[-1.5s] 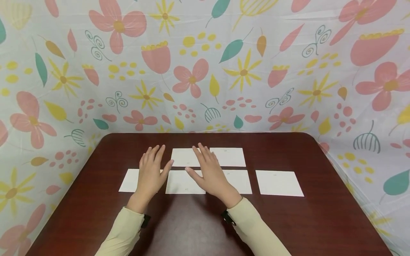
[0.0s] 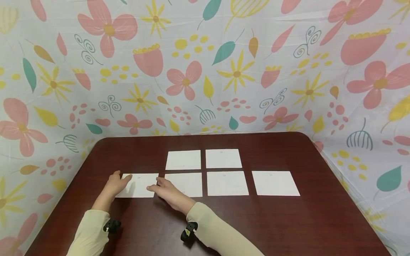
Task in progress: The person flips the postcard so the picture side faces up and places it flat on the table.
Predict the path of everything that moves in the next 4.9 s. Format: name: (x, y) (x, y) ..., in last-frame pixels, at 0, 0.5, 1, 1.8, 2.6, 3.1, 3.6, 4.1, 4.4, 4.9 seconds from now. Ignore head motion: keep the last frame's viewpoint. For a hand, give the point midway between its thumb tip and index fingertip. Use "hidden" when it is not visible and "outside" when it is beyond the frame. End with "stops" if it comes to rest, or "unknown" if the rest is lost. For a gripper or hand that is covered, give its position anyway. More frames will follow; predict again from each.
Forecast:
green and white postcard with small text: (137, 186) (137, 186) (137, 185) (135, 180) (134, 174) (133, 168) (136, 167) (143, 167) (143, 168) (143, 171)
right hand: (158, 183) (157, 184) (157, 184) (159, 178) (157, 175) (157, 171) (163, 167) (166, 169) (168, 168) (170, 170)

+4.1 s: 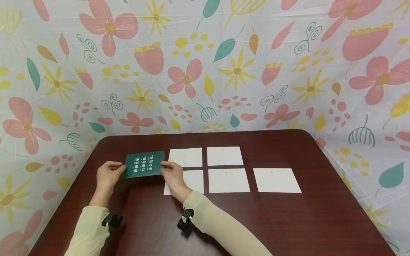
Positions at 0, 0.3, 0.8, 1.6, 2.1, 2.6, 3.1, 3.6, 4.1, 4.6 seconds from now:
green and white postcard with small text: (145, 164) (145, 165) (145, 168) (141, 179) (141, 181) stops
left hand: (130, 166) (132, 165) (132, 166) (132, 177) (133, 178) (134, 178) (134, 175) (149, 166) (166, 165) (172, 172)
right hand: (167, 166) (170, 166) (171, 168) (167, 178) (166, 178) (167, 178) (170, 170) (182, 164) (201, 162) (208, 169)

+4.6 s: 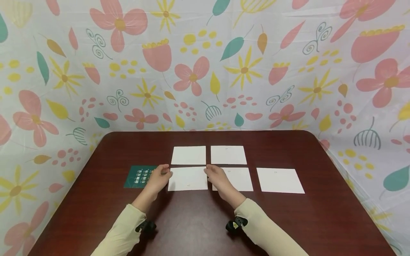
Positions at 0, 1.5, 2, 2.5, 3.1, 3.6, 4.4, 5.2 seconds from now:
green and white postcard with four large characters: (188, 178) (186, 179) (186, 177) (187, 173) (187, 168) (188, 168) (189, 172) (186, 177)

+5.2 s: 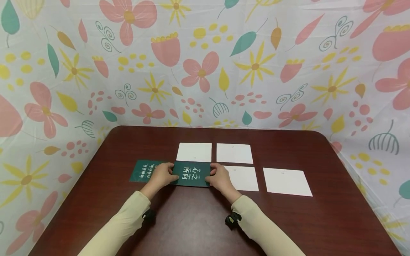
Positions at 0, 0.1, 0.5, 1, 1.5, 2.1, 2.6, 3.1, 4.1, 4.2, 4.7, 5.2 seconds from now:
left hand: (183, 171) (183, 171) (182, 171) (183, 171) (183, 168) (201, 162) (219, 168) (224, 173) (225, 173) (225, 173) (224, 171) (224, 168)
right hand: (215, 172) (215, 172) (215, 172) (215, 172) (217, 168) (234, 159) (254, 164) (261, 173) (262, 174) (263, 174) (265, 172) (267, 167)

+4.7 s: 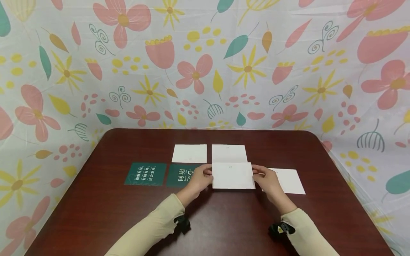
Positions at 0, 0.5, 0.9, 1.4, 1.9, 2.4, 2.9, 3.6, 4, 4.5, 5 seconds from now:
left hand: (219, 172) (220, 169) (220, 169) (219, 168) (219, 168) (220, 171) (221, 176) (219, 178) (219, 178) (221, 176) (241, 170)

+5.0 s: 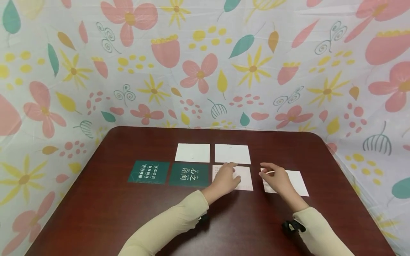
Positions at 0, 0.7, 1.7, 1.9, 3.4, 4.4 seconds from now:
white postcard: (291, 182) (291, 182) (284, 183) (284, 182) (285, 177) (286, 171)
left hand: (244, 170) (267, 172) (274, 177) (274, 177) (270, 174) (270, 171)
right hand: (268, 169) (302, 173) (307, 178) (308, 178) (311, 175) (312, 169)

